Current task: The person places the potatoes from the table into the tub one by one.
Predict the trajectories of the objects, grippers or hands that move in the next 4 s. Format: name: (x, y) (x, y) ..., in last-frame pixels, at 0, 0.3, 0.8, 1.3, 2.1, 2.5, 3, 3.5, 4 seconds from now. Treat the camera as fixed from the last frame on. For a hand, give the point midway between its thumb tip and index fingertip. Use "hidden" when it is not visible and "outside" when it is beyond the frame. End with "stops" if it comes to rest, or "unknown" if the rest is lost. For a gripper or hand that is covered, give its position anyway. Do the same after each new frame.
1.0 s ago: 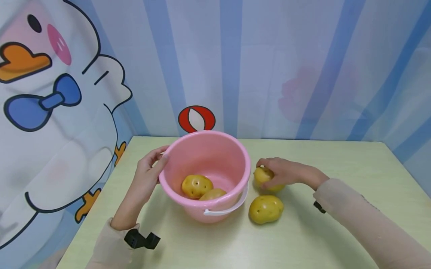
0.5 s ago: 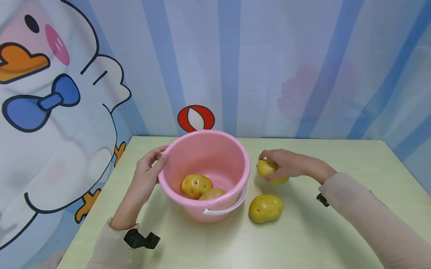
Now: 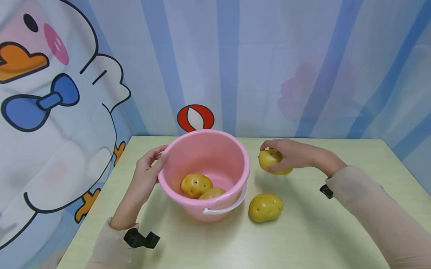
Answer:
yellow potato: (275, 161) (276, 157) (276, 148) (264, 135) (225, 142) (224, 179) stops
right hand: (260, 160) (260, 157) (259, 148) (250, 138) (217, 145) (215, 139) (223, 138) (235, 139) (246, 144)

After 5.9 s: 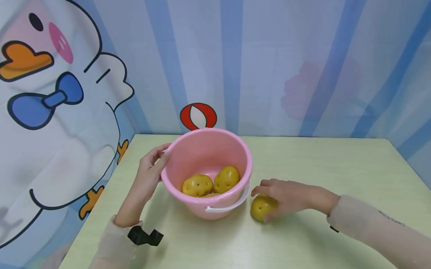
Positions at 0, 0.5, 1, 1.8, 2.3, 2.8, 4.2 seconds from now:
yellow potato: (267, 207) (267, 207) (268, 206) (276, 191) (281, 174) (281, 148) (229, 143)
right hand: (255, 202) (256, 205) (257, 205) (264, 191) (267, 174) (265, 151) (222, 148)

